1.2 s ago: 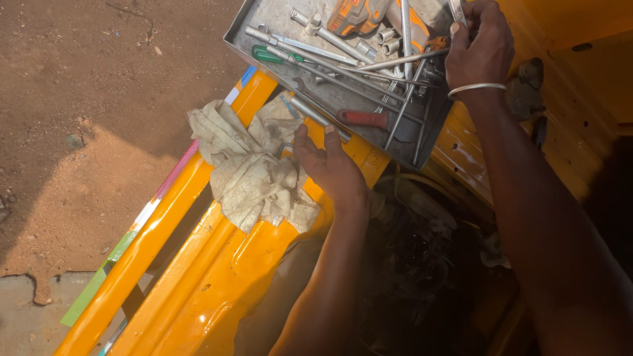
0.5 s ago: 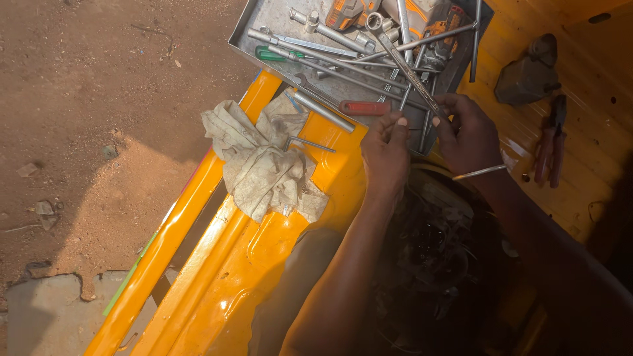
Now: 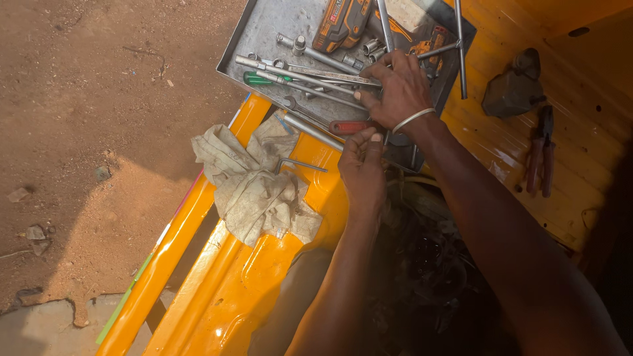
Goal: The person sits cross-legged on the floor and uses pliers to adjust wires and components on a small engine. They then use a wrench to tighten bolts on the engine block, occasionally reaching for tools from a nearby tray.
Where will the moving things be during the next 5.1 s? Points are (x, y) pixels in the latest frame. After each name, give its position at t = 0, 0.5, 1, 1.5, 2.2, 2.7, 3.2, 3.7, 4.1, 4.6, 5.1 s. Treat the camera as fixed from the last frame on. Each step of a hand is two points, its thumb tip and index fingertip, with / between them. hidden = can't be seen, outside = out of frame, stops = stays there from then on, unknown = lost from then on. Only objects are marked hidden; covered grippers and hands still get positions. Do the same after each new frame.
dirty off-white rag: (253, 186) (253, 186) (253, 186) (253, 186) (253, 186) (253, 186) (253, 186) (253, 186) (253, 186) (241, 181) (194, 209)
bunch of T-handle wrenches and green screwdriver: (318, 85) (326, 91) (322, 89) (319, 93) (322, 63) (327, 65) (331, 60) (337, 74) stops
left hand: (378, 137)/(376, 130) (365, 138)/(362, 132) (361, 139)/(358, 134) (360, 138)/(357, 133) (355, 139)/(353, 135) (342, 144)/(342, 139) (330, 148)/(329, 143) (331, 137)/(327, 131) (301, 140)/(302, 130) (299, 136)/(302, 120) (164, 200)/(158, 202)
right hand: (363, 99)/(368, 73) (366, 114)/(375, 93) (368, 107)/(387, 49) (368, 113)/(364, 89) (376, 70)/(377, 50) (383, 86)/(405, 20) (401, 48)/(418, 22) (392, 330)/(397, 317) outside/(437, 342) (402, 354)/(404, 335) (397, 355)/(401, 334)

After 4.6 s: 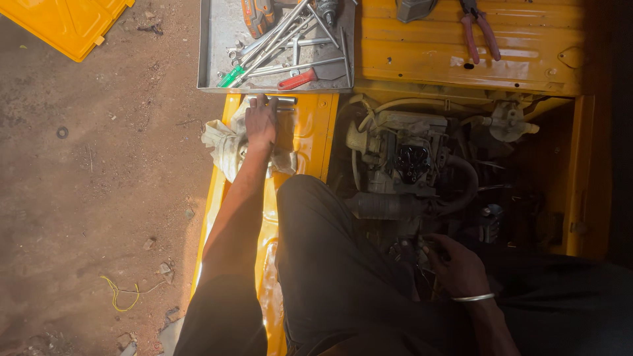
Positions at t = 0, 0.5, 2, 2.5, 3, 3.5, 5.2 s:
dirty off-white rag: (231, 146) (225, 190) (207, 188) (235, 206) stops
left hand: (276, 112)/(274, 100) (208, 193)/(206, 197) (211, 185)/(190, 179) (391, 134)/(389, 126) (430, 144)/(434, 141) (445, 139)/(444, 138) (335, 82)/(332, 85)
right hand: (425, 251)/(428, 238) (416, 250)/(419, 235) (433, 152)/(433, 151) (424, 149)/(430, 152) (427, 148)/(430, 150) (426, 152)/(425, 156) (431, 32)/(431, 35)

